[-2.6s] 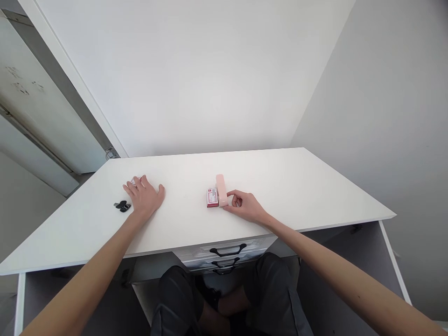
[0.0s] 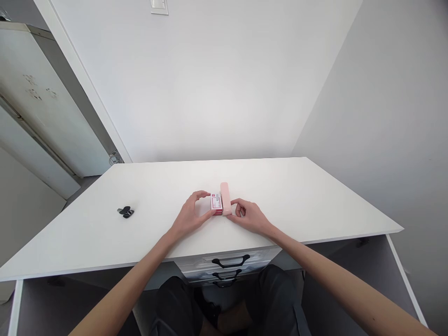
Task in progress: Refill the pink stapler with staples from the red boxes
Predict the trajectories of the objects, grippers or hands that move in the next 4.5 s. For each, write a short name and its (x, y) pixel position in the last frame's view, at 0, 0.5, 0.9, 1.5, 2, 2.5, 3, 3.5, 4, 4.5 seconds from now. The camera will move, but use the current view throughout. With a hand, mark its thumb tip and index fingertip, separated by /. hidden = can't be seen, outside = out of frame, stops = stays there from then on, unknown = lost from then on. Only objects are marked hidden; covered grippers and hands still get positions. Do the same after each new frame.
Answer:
pink stapler: (225, 198) (225, 198) (225, 198) (225, 198) (225, 198) (225, 198) hidden hidden hidden (297, 192)
red staple box: (216, 202) (216, 204) (216, 204) (216, 204) (216, 204) (216, 204) (216, 204) (224, 211) hidden hidden
small black staple remover: (126, 212) (126, 212) (127, 213) (208, 193) (217, 190) (214, 193) hidden hidden hidden hidden
left hand: (215, 209)/(209, 195) (159, 213)/(151, 199) (144, 222)/(130, 208) (206, 196)/(207, 189) (206, 189)/(207, 182) (171, 201)/(171, 197) (166, 207)/(165, 204) stops
right hand: (230, 215)/(229, 208) (230, 216)/(229, 208) (230, 216)/(229, 209) (230, 216)/(230, 208) (230, 215)/(230, 207) (228, 222)/(229, 197) (225, 223)/(205, 213) (234, 222)/(217, 214) unknown

